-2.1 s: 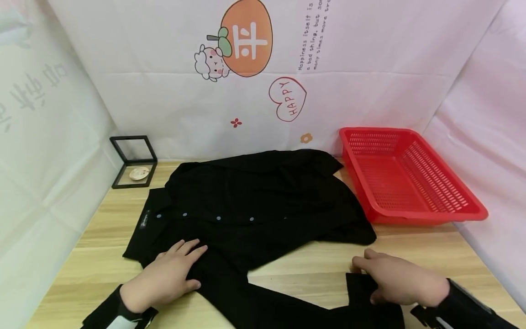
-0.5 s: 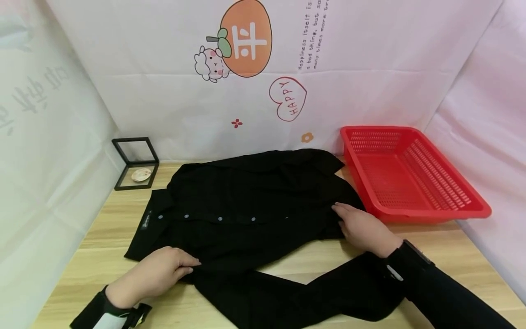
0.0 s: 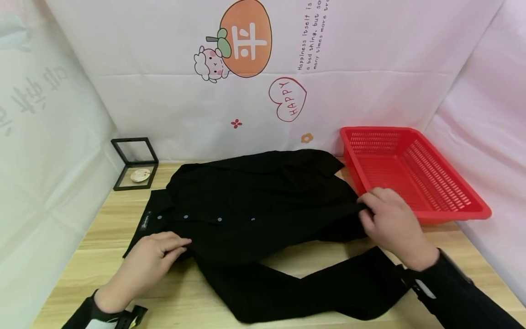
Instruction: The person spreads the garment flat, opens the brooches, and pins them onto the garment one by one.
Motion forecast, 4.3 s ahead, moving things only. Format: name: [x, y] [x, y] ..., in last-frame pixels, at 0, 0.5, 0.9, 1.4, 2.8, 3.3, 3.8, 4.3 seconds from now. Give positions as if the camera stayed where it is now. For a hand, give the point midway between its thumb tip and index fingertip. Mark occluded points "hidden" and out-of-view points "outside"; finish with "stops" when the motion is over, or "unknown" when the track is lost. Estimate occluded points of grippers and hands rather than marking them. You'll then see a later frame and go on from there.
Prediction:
black button-up shirt: [252, 215] [254, 228] [254, 229] [254, 244] stops
left hand: [193, 246] [187, 285] [192, 250] [190, 254] [191, 163] [192, 165] [184, 187] [204, 186]
right hand: [368, 207] [379, 285] [348, 264] [350, 259] [322, 153] [333, 136] [339, 176] [321, 179]

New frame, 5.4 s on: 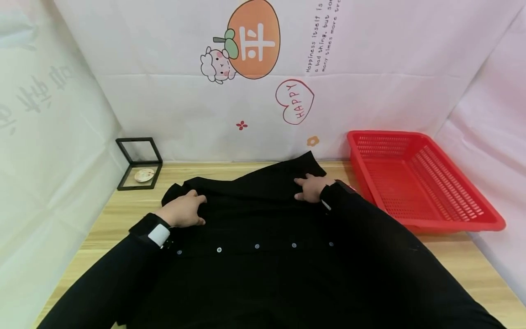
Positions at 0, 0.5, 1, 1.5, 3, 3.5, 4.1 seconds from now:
black button-up shirt: [257, 248] [256, 248] [256, 247] [251, 241] [251, 239] [251, 237] [251, 234]
left hand: [211, 211] [212, 194] [216, 190] [217, 186] [206, 188] [207, 184] [219, 186]

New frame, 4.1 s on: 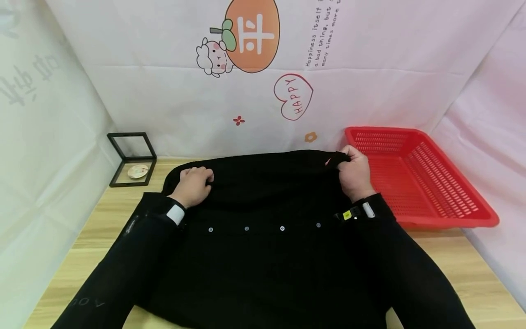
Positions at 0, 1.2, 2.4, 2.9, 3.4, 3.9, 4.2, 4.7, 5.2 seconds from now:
left hand: [216, 183] [204, 169] [209, 177] [212, 183] [205, 182] [206, 180] [218, 187] [214, 187] [210, 185]
right hand: [342, 162] [340, 162] [311, 173] [315, 177] unknown

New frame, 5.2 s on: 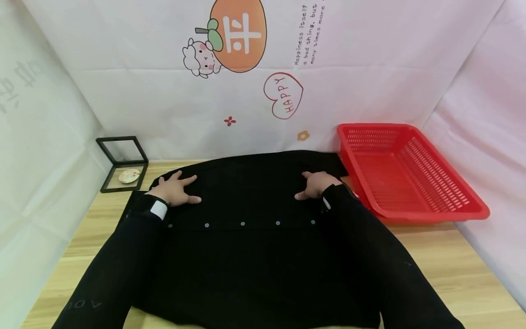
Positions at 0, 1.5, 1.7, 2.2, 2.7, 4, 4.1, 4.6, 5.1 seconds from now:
left hand: [202, 186] [203, 251] [204, 251] [188, 250] [188, 250] [180, 179] [180, 178] [168, 174] [170, 171]
right hand: [305, 184] [311, 244] [312, 244] [322, 268] [322, 268] [296, 161] [281, 162] [206, 168] [192, 177]

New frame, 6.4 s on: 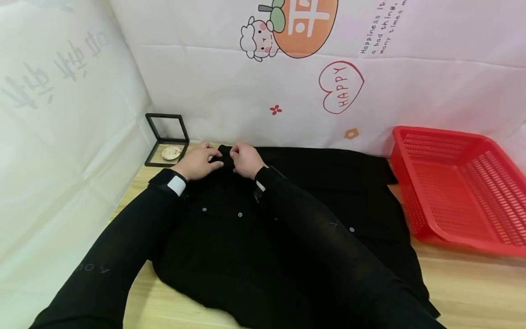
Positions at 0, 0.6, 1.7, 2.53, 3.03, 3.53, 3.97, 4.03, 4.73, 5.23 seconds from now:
left hand: [226, 160] [214, 158] [243, 162] [242, 150] [231, 149] [224, 145] [269, 159] [270, 161] [267, 166] [244, 163]
right hand: [236, 155] [278, 163] [377, 170] [364, 160] [363, 166] [364, 169] unknown

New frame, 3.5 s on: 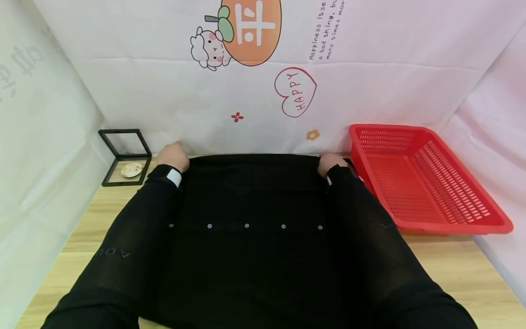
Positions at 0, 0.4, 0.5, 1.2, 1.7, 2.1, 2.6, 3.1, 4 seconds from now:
left hand: [187, 155] [235, 165] [236, 167] [233, 172] [210, 171] [204, 167] [194, 168] [191, 164] [218, 187]

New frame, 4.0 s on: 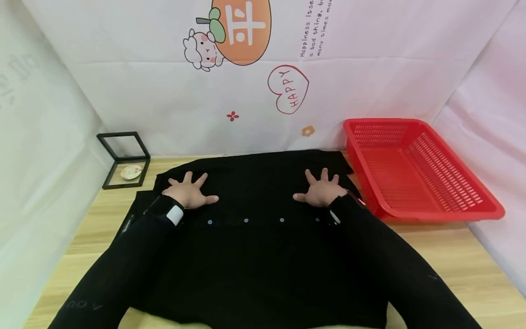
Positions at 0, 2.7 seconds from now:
left hand: [216, 185] [137, 237]
right hand: [305, 184] [314, 245]

